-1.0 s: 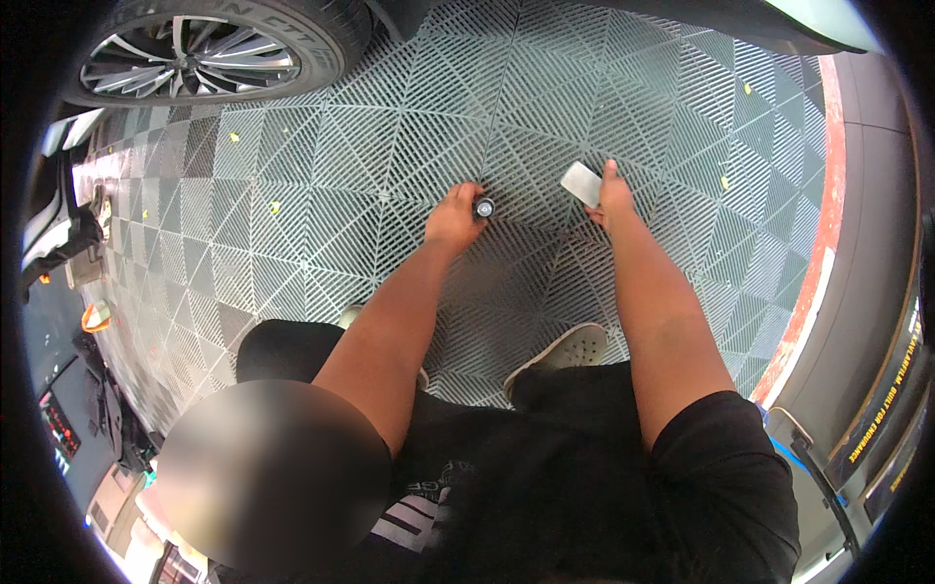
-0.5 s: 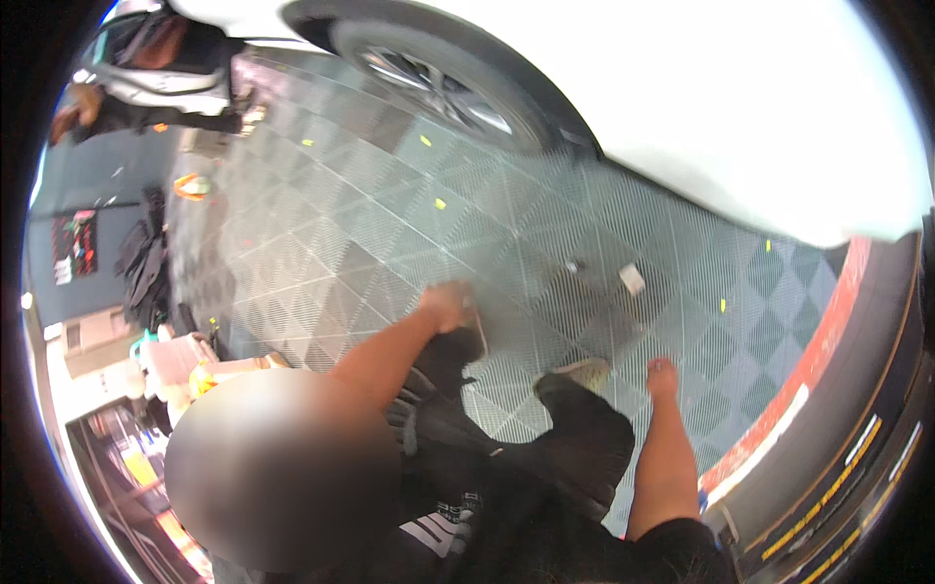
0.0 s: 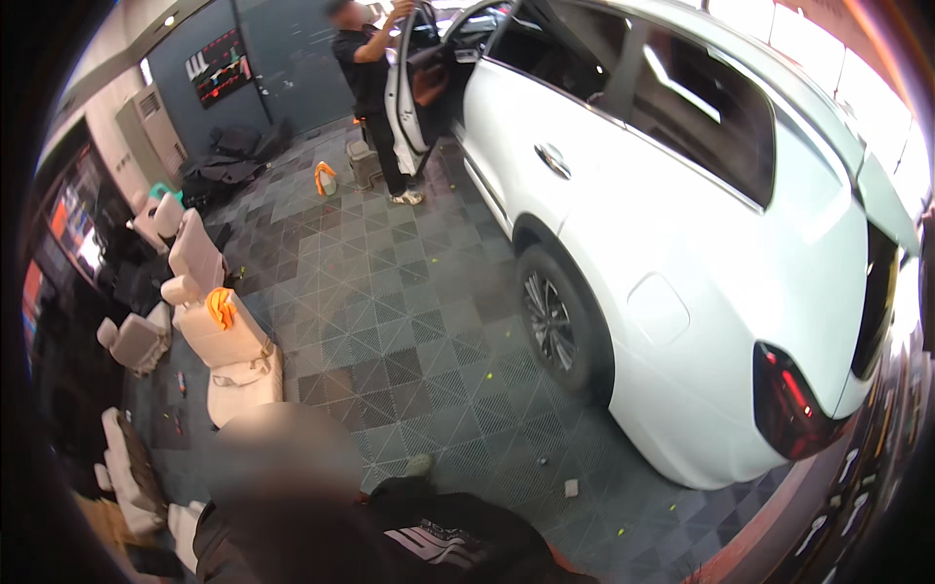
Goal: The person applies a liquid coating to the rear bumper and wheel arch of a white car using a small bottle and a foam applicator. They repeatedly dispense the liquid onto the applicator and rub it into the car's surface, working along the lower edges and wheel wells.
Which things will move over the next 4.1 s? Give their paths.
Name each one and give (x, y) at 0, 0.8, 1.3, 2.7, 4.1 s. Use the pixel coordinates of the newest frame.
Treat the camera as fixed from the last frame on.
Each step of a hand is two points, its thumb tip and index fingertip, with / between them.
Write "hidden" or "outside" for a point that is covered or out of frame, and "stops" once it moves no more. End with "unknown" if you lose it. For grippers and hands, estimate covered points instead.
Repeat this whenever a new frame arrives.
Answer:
left hand: (359, 517)/(363, 512) (314, 511)/(325, 502) (318, 516)/(323, 512) (316, 525)/(324, 521) (130, 378)/(134, 360)

